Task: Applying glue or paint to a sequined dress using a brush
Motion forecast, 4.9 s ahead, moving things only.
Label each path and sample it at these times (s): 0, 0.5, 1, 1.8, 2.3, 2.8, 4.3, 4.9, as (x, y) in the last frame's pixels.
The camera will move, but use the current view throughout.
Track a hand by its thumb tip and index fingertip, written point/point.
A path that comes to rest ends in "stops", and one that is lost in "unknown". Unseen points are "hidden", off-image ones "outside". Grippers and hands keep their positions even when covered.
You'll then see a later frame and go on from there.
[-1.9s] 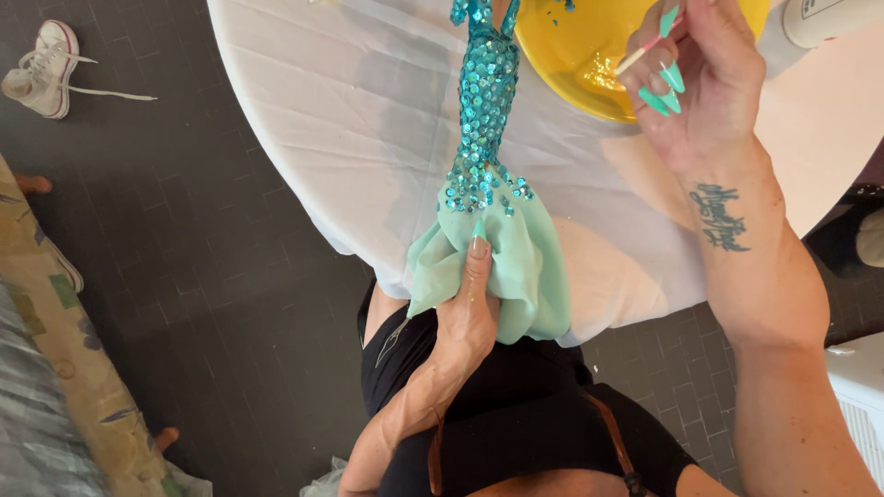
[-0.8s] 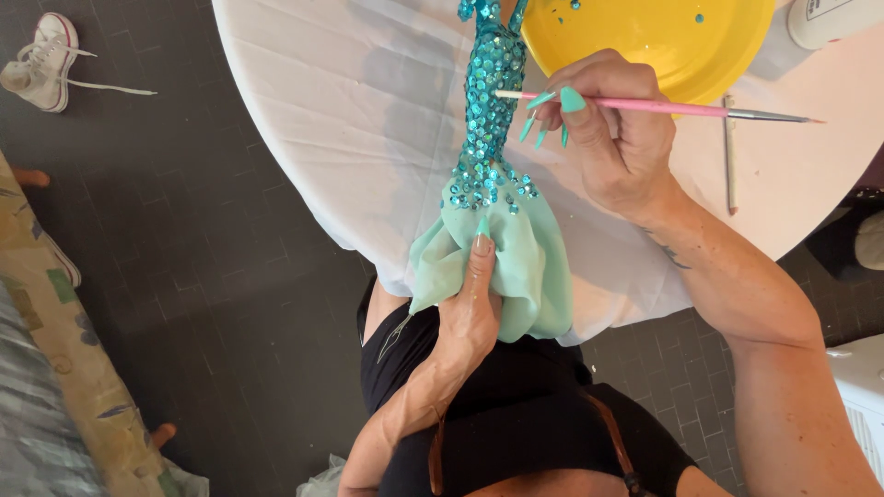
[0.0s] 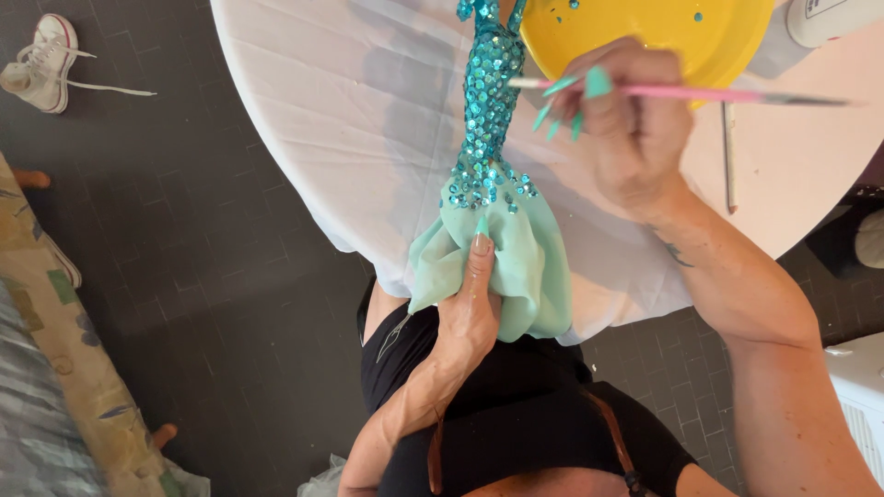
pink-handled brush: (677, 92) (708, 27) (704, 28) (723, 36) (662, 115) (652, 118) (694, 15) (690, 89)
right hand: (604, 79)/(597, 74) (668, 30)/(677, 40) (657, 37)/(663, 44) (683, 36)/(679, 38) (580, 104)/(579, 91) (567, 103)/(568, 93) (660, 18)/(667, 35) (605, 84)/(604, 78)

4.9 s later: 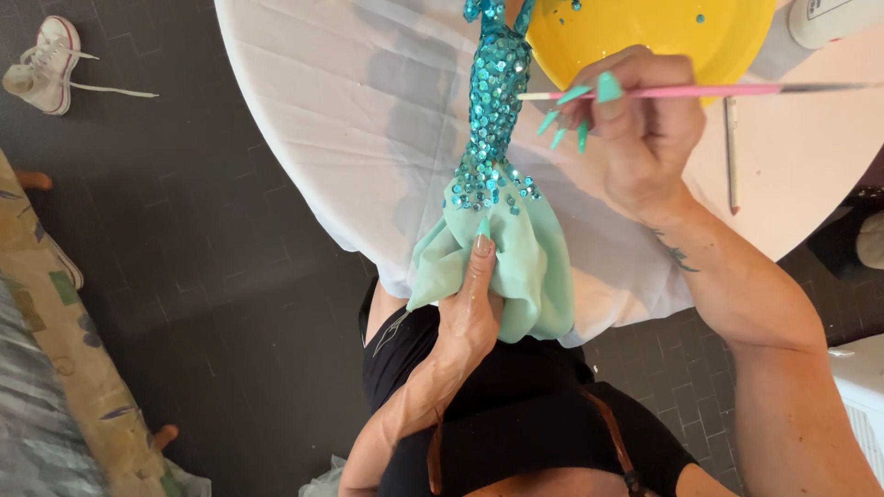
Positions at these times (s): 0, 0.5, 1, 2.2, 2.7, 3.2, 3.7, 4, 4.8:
pink-handled brush: (693, 91) (668, 101) (662, 103) (687, 23) (692, 28) (682, 85) (657, 106) (649, 106) (663, 103)
right hand: (608, 85)/(607, 80) (589, 103)/(583, 94) (585, 104)/(581, 95) (652, 26)/(659, 39) outside/(702, 22) (611, 84)/(618, 76) (584, 109)/(582, 96) (580, 114)/(579, 99) (590, 102)/(588, 95)

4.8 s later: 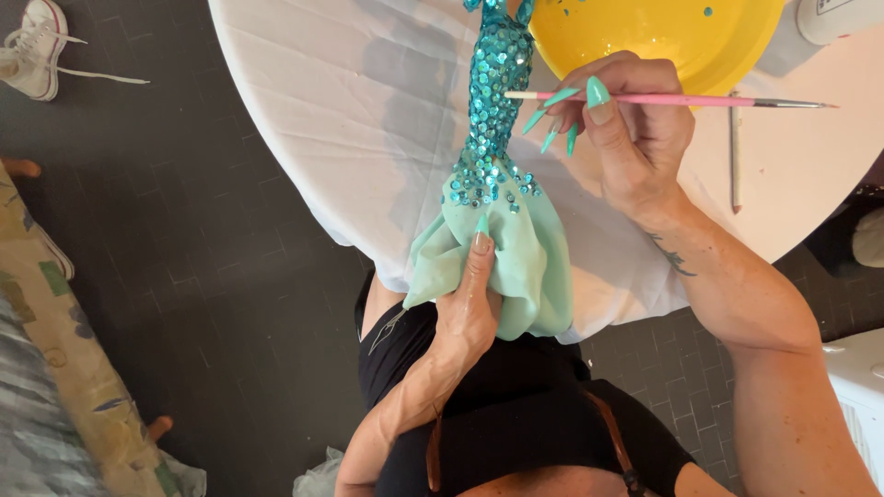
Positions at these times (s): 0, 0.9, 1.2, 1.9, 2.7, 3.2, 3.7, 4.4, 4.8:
pink-handled brush: (671, 99) (658, 116) (656, 116) (684, 94) (667, 36) (647, 38) (688, 67) (677, 127) (674, 128)
right hand: (595, 97)/(593, 90) (592, 119)/(584, 103) (590, 119)/(581, 103) (601, 97)/(596, 92) (640, 50)/(614, 61) (642, 49)/(620, 63) (639, 68)/(634, 71) (580, 117)/(584, 100) (579, 117)/(574, 103)

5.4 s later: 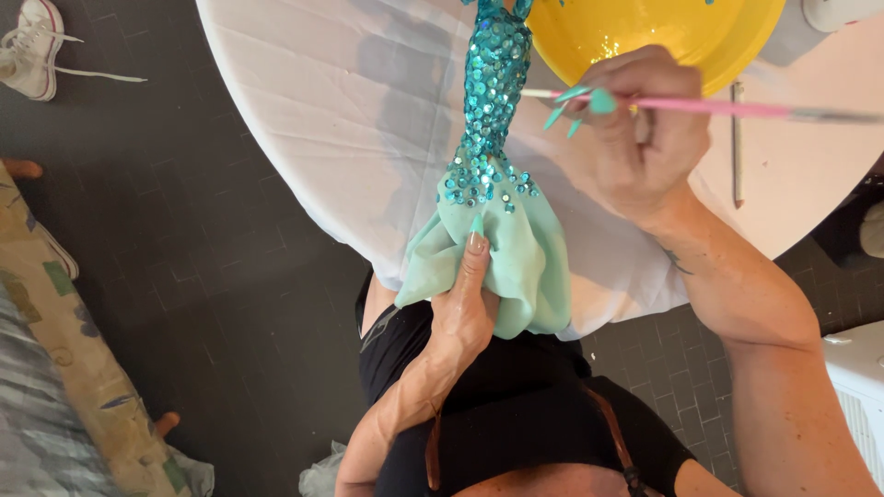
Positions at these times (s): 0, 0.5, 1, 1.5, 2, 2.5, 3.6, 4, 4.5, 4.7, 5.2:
pink-handled brush: (704, 106) (690, 109) (684, 110) (694, 109) (697, 109) (709, 89) (740, 28) (761, 21) (716, 33) (744, 18) (724, 20)
right hand: (605, 98)/(603, 88) (585, 109)/(585, 94) (577, 106)/(578, 92) (590, 105)/(588, 91) (596, 100)/(597, 86) (644, 133)/(635, 146) (687, 29)/(690, 36) (741, 14)/(724, 32) (721, 18)/(697, 37) (705, 18)/(699, 0) (672, 26)/(671, 33)

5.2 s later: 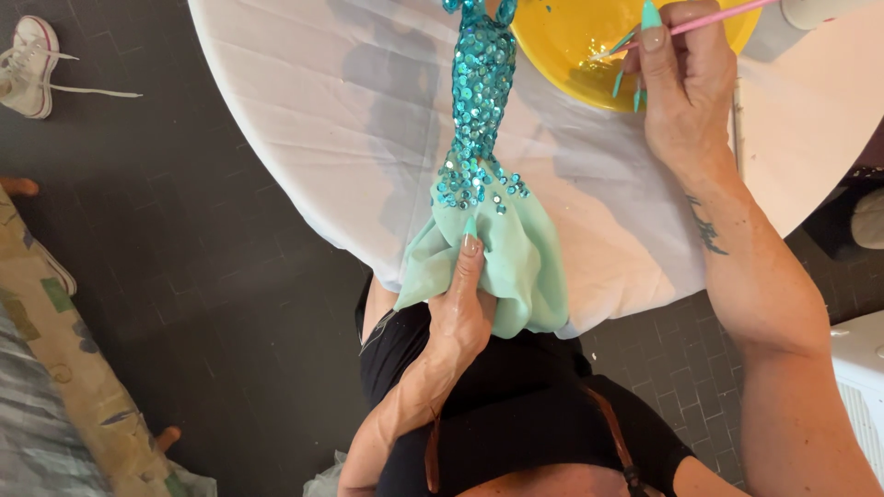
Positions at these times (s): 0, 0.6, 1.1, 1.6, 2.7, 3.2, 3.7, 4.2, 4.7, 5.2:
pink-handled brush: (704, 21) (692, 25) (645, 36) (623, 51) (683, 7) (689, 17) (699, 16) (694, 122) (648, 158) (636, 156)
right hand: (654, 27)/(655, 35) (703, 0)/(689, 25) (641, 30)/(630, 47) (579, 68)/(575, 75) outside/(698, 7) (658, 19)/(658, 33) (670, 14)/(667, 22) (627, 107)/(621, 104) (558, 144)/(552, 133) (550, 144)/(546, 132)

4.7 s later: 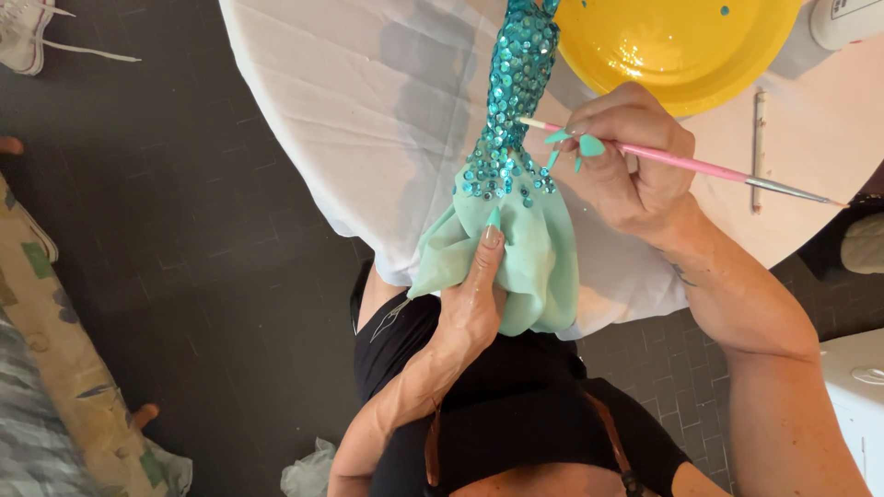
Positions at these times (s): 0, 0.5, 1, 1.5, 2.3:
pink-handled brush: (682, 163) (671, 160) (700, 149) (692, 146) (707, 129)
right hand: (591, 142)/(585, 130) (583, 141)/(579, 129) (610, 134)/(602, 124) (602, 130)/(599, 125) (618, 122)/(611, 114)

